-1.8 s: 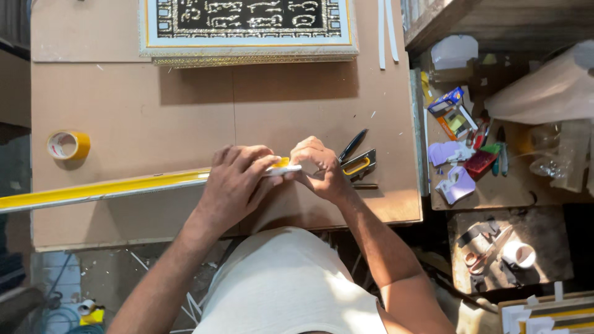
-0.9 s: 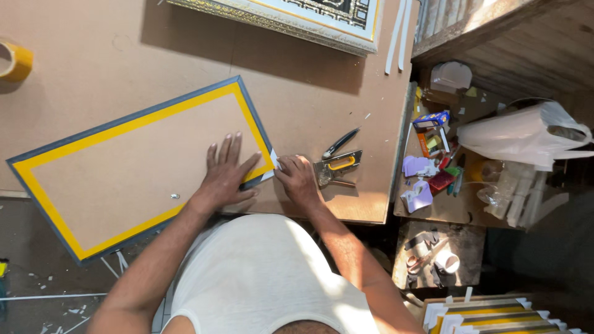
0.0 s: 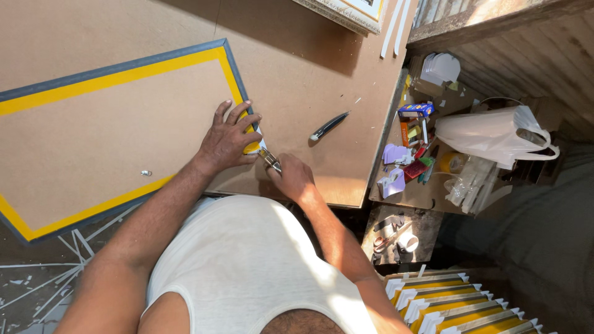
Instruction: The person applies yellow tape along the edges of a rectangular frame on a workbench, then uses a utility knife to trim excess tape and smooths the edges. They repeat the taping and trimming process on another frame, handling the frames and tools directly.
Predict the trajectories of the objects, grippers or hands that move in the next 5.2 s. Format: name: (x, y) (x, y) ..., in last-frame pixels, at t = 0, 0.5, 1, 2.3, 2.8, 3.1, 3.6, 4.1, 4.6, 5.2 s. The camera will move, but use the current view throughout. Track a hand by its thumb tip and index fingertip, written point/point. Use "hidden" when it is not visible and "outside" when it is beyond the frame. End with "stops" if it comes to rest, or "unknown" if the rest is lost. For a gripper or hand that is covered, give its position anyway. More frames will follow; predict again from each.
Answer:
yellow-taped picture frame: (116, 139) (109, 144) (114, 145) hidden outside outside outside (291, 305) (152, 158) (149, 159)
metal staple gun with yellow grip: (272, 162) (272, 162) (302, 155) stops
white paper corner protector: (260, 144) (259, 145) (263, 136) hidden hidden hidden hidden (350, 189) (119, 37) hidden
white paper corner protector: hidden hidden hidden (416, 162) (410, 134) (401, 179) (423, 221) outside (268, 179) (268, 173)
left hand: (254, 159)/(256, 142) (254, 159)/(256, 135) outside unknown
right hand: (271, 169)/(281, 168) (260, 164)/(278, 166) (255, 164)/(252, 150) (420, 153)/(419, 151) (434, 157)/(452, 146) (378, 147)/(400, 130) (400, 213)/(442, 199) outside/(376, 318) (280, 184)/(276, 181) (299, 177)/(290, 161)

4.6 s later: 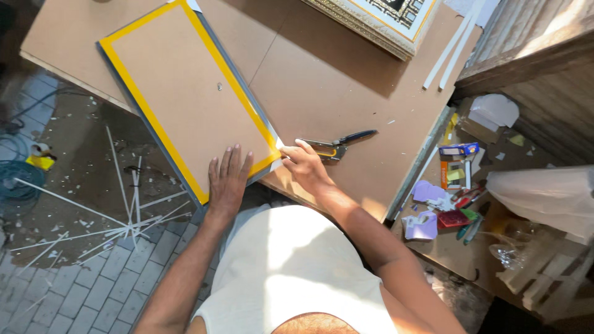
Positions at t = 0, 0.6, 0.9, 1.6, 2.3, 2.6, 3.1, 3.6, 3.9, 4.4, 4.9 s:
yellow-taped picture frame: (188, 100) (190, 109) (191, 115) (186, 114) (161, 103) (224, 119) (214, 99) (156, 68) (159, 60) (174, 65) (166, 62)
metal staple gun with yellow grip: (323, 151) (316, 155) (318, 168) (296, 164) (332, 163) stops
white paper corner protector: (277, 156) (281, 155) (280, 154) (273, 156) (283, 152) (288, 150) (302, 145) hidden hidden hidden hidden
white paper corner protector: hidden hidden hidden hidden hidden hidden (445, 198) (434, 192) (386, 140) (297, 116) (298, 121)
left hand: (242, 176)/(250, 151) (284, 165)/(281, 149) (281, 164)/(279, 149) (276, 163)/(267, 136) (183, 129)/(167, 124) (193, 109)/(185, 102) (252, 136)/(241, 119) (286, 138)/(290, 125) (289, 129)/(294, 111) (291, 116)/(300, 94) (288, 122)/(293, 111)
right hand: (287, 165)/(283, 159) (311, 173)/(305, 152) (314, 176)/(319, 170) (287, 171)/(302, 168) (276, 162)/(272, 141) (373, 158)/(392, 149) (435, 190)/(438, 193) (436, 188)/(434, 191) (387, 161)/(388, 163) (301, 133)/(310, 132) (300, 131)/(313, 128)

